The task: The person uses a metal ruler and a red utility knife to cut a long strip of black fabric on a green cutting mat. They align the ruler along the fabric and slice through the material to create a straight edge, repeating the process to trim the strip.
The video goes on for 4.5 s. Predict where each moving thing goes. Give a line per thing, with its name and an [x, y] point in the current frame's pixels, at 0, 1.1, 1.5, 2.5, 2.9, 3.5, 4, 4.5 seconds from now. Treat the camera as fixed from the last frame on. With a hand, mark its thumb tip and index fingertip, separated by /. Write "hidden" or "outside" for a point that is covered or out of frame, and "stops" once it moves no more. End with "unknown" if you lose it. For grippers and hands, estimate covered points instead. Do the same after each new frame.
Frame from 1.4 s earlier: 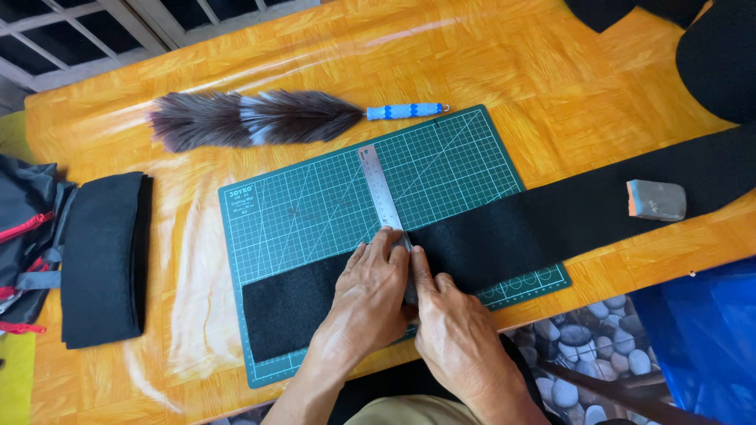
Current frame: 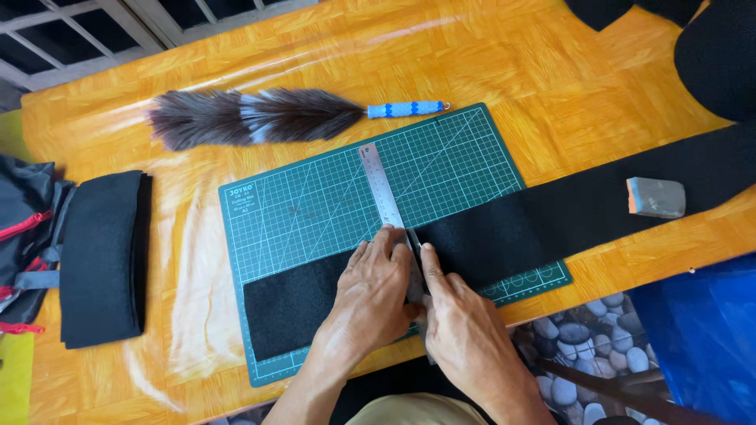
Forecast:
red utility knife: [423, 264] [427, 288] [434, 302] [454, 285] [424, 264] [417, 259] [416, 261] [421, 276]
right hand: [429, 302]/[424, 245] [454, 342]/[431, 276] [461, 356]/[437, 289] [456, 325]/[452, 261] [427, 299]/[426, 238] [428, 308]/[419, 243] [426, 310]/[419, 248] [443, 330]/[427, 267]

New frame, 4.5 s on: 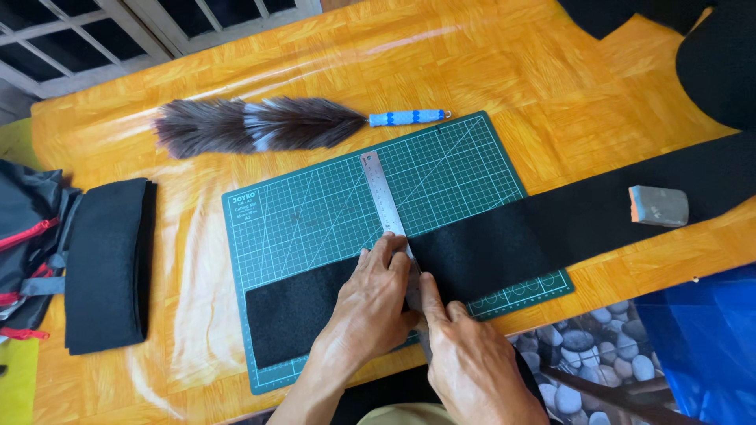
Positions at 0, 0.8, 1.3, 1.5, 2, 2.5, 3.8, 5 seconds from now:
red utility knife: [422, 283] [426, 272] [411, 272] [417, 288] [467, 326] [475, 255] [509, 170] [513, 192]
long black fabric strip: [569, 224] [569, 224] [569, 224] [569, 224] [569, 224] [590, 215] [603, 159] [595, 164]
left hand: [412, 322]/[407, 266] [415, 323]/[403, 269] [405, 317]/[406, 267] [410, 324]/[404, 274] [416, 326]/[404, 282] [419, 327]/[404, 272] [421, 329]/[404, 283] [410, 323]/[386, 259]
right hand: [443, 338]/[427, 275] [436, 302]/[429, 244] [428, 319]/[419, 254] [437, 328]/[425, 271] [473, 359]/[474, 280] [470, 279]/[485, 238] [493, 187]/[532, 144] [429, 341]/[423, 300]

